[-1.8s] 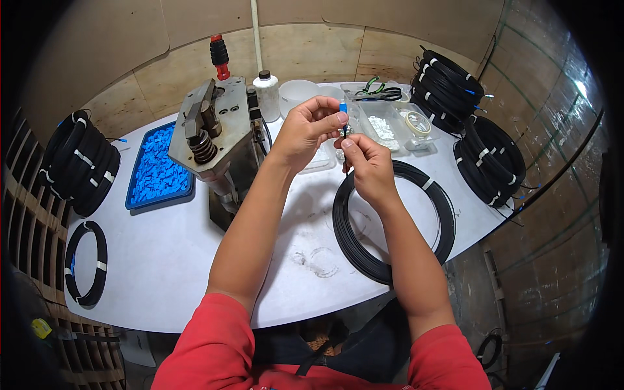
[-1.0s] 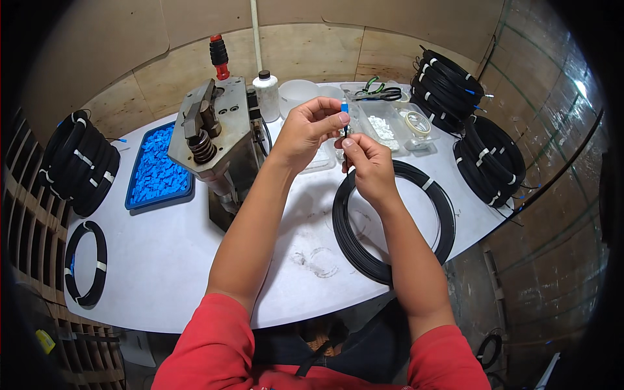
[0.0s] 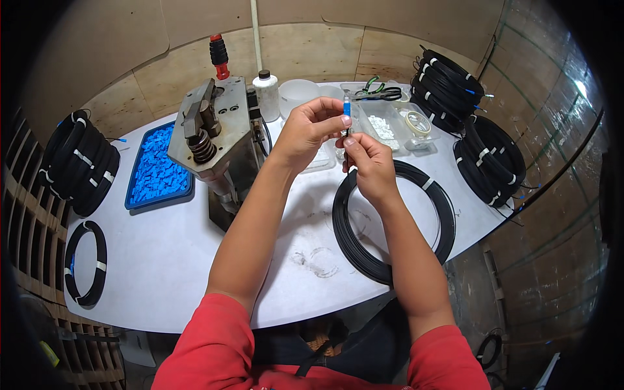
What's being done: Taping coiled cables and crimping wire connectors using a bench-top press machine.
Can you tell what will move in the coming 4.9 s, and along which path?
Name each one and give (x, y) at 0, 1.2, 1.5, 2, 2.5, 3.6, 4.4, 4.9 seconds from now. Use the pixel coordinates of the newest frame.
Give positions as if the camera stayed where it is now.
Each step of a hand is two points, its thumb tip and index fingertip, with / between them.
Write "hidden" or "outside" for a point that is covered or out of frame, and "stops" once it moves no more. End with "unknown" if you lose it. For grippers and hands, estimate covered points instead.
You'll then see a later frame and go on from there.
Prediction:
black cable coil with blue connectors: (394, 222) (394, 222) (394, 223) (394, 228) (395, 222) (400, 224) (419, 190) (411, 173)
left hand: (347, 120)/(344, 109) (339, 118)/(340, 106) (336, 110)/(336, 101) (341, 100)/(344, 99) (361, 235)/(350, 227) (366, 263)/(356, 236) (439, 177)/(412, 140) (401, 134)/(392, 118)
right hand: (345, 141)/(336, 146) (341, 139)/(336, 147) (342, 140)/(340, 148) (372, 163)/(369, 172) (406, 233)/(406, 232) (383, 274)/(396, 258) (455, 178)/(456, 159) (446, 143)/(444, 123)

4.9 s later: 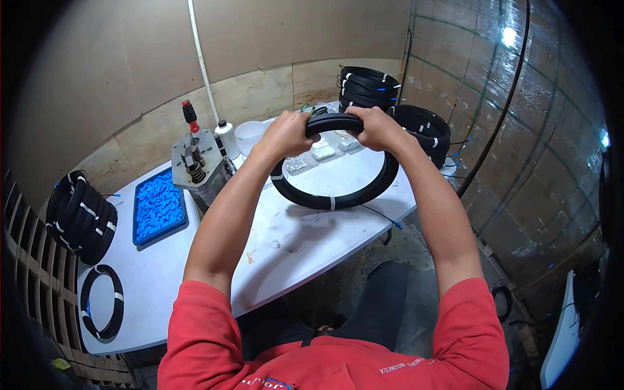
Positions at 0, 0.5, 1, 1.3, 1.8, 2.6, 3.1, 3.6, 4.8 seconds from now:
left hand: (318, 138)/(311, 130) (329, 128)/(322, 119) (332, 126)/(325, 117) (334, 128)/(326, 116) (313, 140)/(307, 118) (325, 132)/(320, 121) (327, 131)/(319, 125) (322, 131)/(316, 125) (314, 151)/(312, 141)
right hand: (353, 133)/(347, 121) (353, 128)/(346, 112) (351, 129)/(343, 104) (352, 133)/(350, 120) (347, 130)/(343, 119) (347, 133)/(345, 118) (349, 131)/(347, 124) (347, 128)/(340, 120) (357, 139)/(355, 138)

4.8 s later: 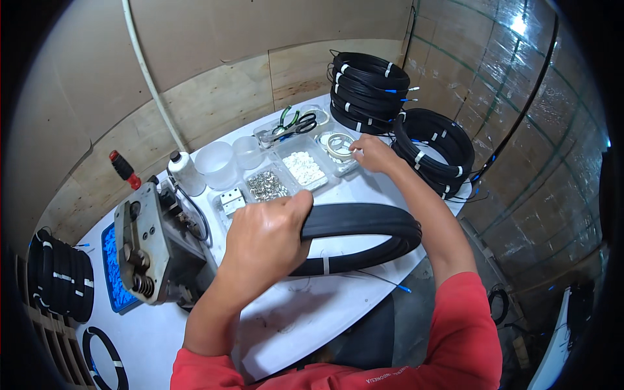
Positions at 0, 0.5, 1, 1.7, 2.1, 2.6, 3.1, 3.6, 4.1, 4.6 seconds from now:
black cable coil with blue connectors: (341, 239) (338, 228) (332, 232) (333, 237) (332, 236) (333, 236) (331, 239) (328, 237) (326, 227) (326, 234)
roll of white masking tape: (340, 145) (335, 134) (350, 118) (356, 131) (347, 129) (347, 135) (339, 156) (355, 162) (380, 138) (352, 148)
left hand: (299, 227)/(295, 215) (302, 223)/(314, 188) (309, 207)/(326, 136) (313, 205)/(330, 156) (312, 204)/(327, 154) (316, 207)/(315, 164) (319, 209)/(332, 175) (310, 204)/(314, 178) (310, 194)/(294, 185) (311, 199)/(306, 173)
right hand: (356, 155)/(352, 152) (343, 150)/(342, 145) (354, 155)/(358, 147) (350, 165)/(354, 156) (345, 166)/(349, 156) (344, 164)/(345, 153) (343, 163)/(340, 158) (355, 163)/(352, 165) (361, 90)/(367, 92) (330, 119)/(349, 118)

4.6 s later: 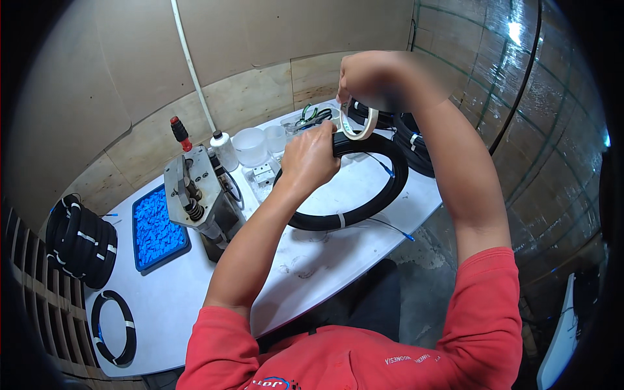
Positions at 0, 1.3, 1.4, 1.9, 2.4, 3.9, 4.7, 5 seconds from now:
roll of white masking tape: (358, 117) (348, 183) (345, 180) (337, 175) (340, 181) (337, 116) (353, 160) (340, 174)
left hand: (330, 154)/(327, 137) (331, 154)/(330, 140) (331, 154)/(330, 138) (340, 151)/(321, 144) (347, 158)/(325, 142) (330, 156)/(324, 148) (328, 149)/(327, 138) (323, 150)/(320, 137)
right hand: (343, 98)/(355, 98) (341, 174)/(343, 162) (340, 174)/(343, 160) (333, 176)/(335, 162) (352, 118)/(354, 120) (332, 106)/(334, 103) (347, 200)/(364, 180) (343, 190)/(355, 179)

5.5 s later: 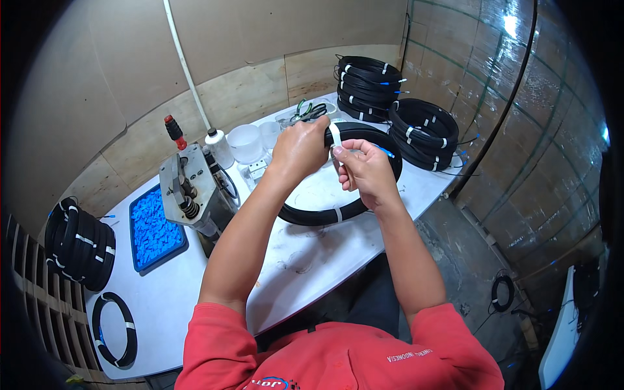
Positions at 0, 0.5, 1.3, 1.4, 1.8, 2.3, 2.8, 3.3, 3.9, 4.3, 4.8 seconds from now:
roll of white masking tape: (338, 161) (348, 163) (339, 171) (340, 170) (357, 155) (382, 134) (409, 111) (368, 115) (369, 116) hidden hidden
right hand: (338, 145)/(339, 149) (342, 127)/(333, 133) (336, 141)/(330, 153) (336, 140)/(331, 153) (336, 139)/(335, 152) (334, 177)/(338, 180) (381, 128)/(392, 104) (359, 150)/(361, 124) (358, 142)/(359, 126) (359, 144)/(358, 126) (345, 142)/(343, 124)

